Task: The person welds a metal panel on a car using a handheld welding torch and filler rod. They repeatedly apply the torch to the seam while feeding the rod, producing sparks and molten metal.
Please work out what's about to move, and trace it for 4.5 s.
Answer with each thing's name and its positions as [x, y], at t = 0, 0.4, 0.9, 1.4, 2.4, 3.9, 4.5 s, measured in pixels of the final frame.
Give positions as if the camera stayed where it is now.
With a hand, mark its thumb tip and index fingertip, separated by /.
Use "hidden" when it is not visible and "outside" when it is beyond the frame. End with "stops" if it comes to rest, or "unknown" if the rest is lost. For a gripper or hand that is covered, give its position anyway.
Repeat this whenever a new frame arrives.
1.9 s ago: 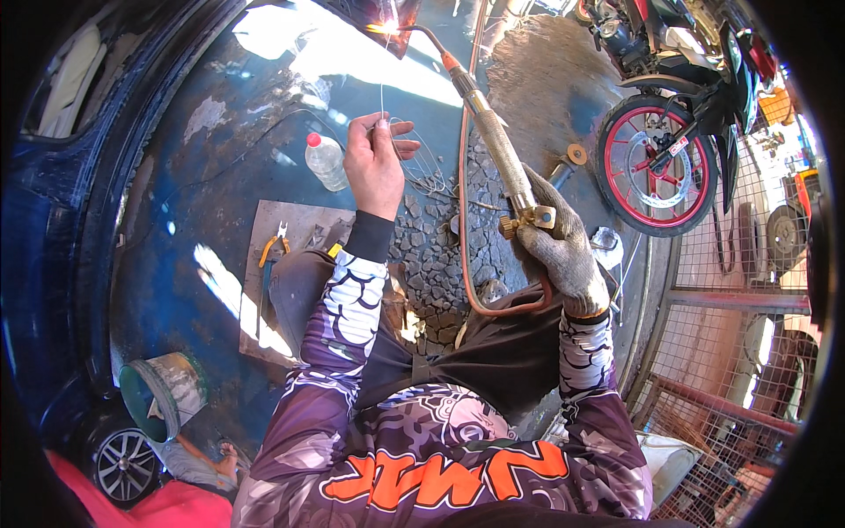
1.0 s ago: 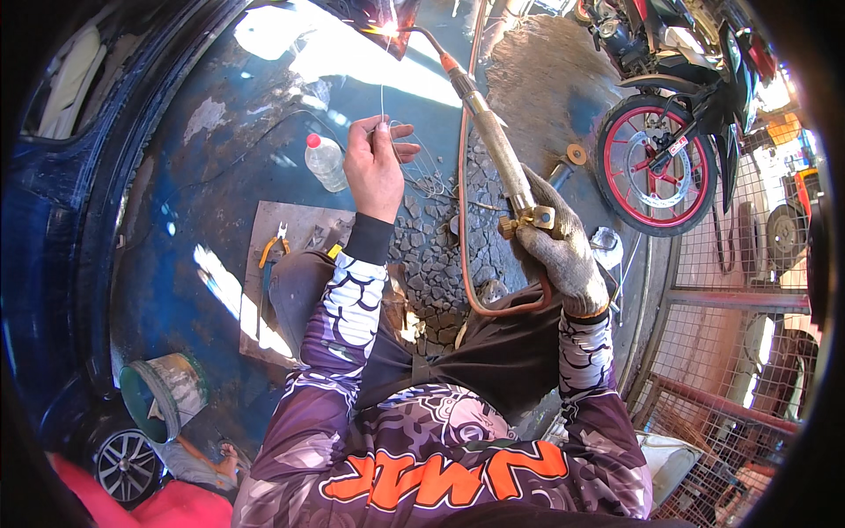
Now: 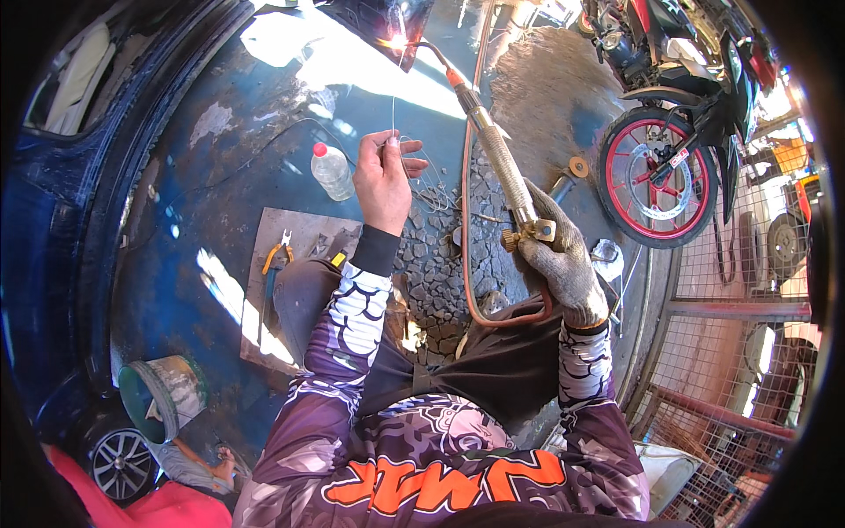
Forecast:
gas welding torch with hose: [495, 147] [477, 145] [529, 194] [605, 150] [599, 150] [629, 146] [623, 148]
thin bent filler wire: [393, 132] [391, 145] [413, 195] [433, 177] [426, 187] [441, 186] [452, 179]
left hand: [391, 138]/[398, 137] [382, 159]/[391, 158] [406, 207]/[404, 197] [429, 184]/[431, 179] [421, 190]/[422, 183] [436, 198]/[432, 199] [449, 188]/[447, 187]
right hand: [523, 251]/[522, 188] [516, 265]/[510, 199] [542, 271]/[532, 228] [583, 221]/[584, 183] [581, 193]/[572, 187] [604, 219]/[590, 204] [611, 217]/[595, 196]

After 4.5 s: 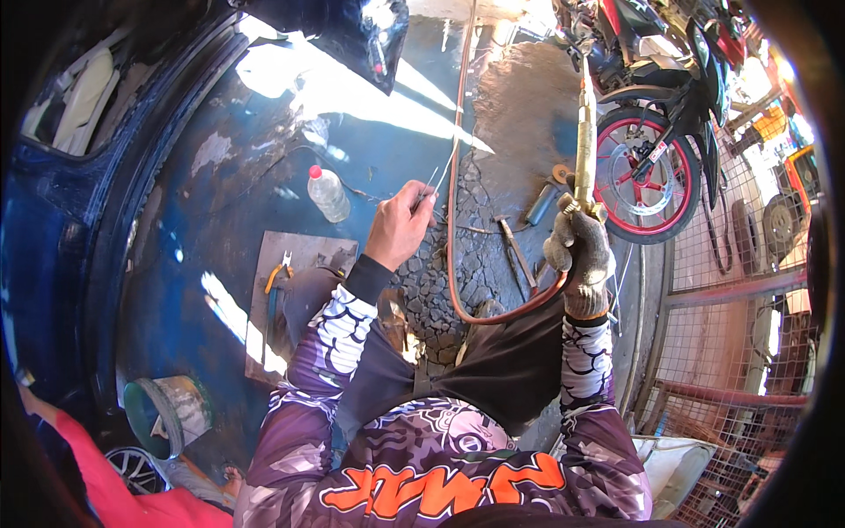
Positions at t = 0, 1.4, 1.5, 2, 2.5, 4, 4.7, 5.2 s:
gas welding torch with hose: [586, 143] [501, 125] [492, 122] [477, 119] [457, 141] [480, 138] [470, 141] [484, 123]
thin bent filler wire: [433, 190] [330, 93] [330, 96] [330, 95] [355, 149] [345, 144] [349, 148] [327, 98]
left hand: [431, 198]/[430, 198] [334, 96]/[346, 86] [335, 100]/[345, 91] [332, 106]/[342, 95] [351, 161]/[360, 155] [342, 158]/[354, 151] [346, 157]/[358, 151] [331, 106]/[342, 99]
right hand: [582, 208]/[566, 191] [518, 232]/[509, 191] [513, 226]/[502, 186] [505, 224]/[488, 183] [509, 250]/[494, 192] [525, 236]/[510, 183] [524, 237]/[508, 181] [520, 221]/[513, 170]

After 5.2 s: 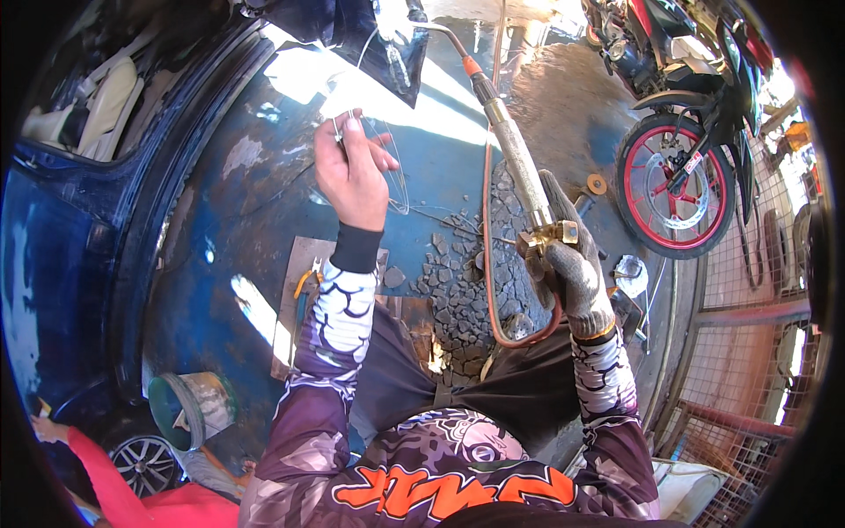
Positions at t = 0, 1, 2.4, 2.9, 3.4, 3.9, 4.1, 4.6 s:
right hand: [546, 249]/[542, 189] [527, 233]/[531, 174] [533, 236]/[532, 176] [534, 229]/[533, 168] stops

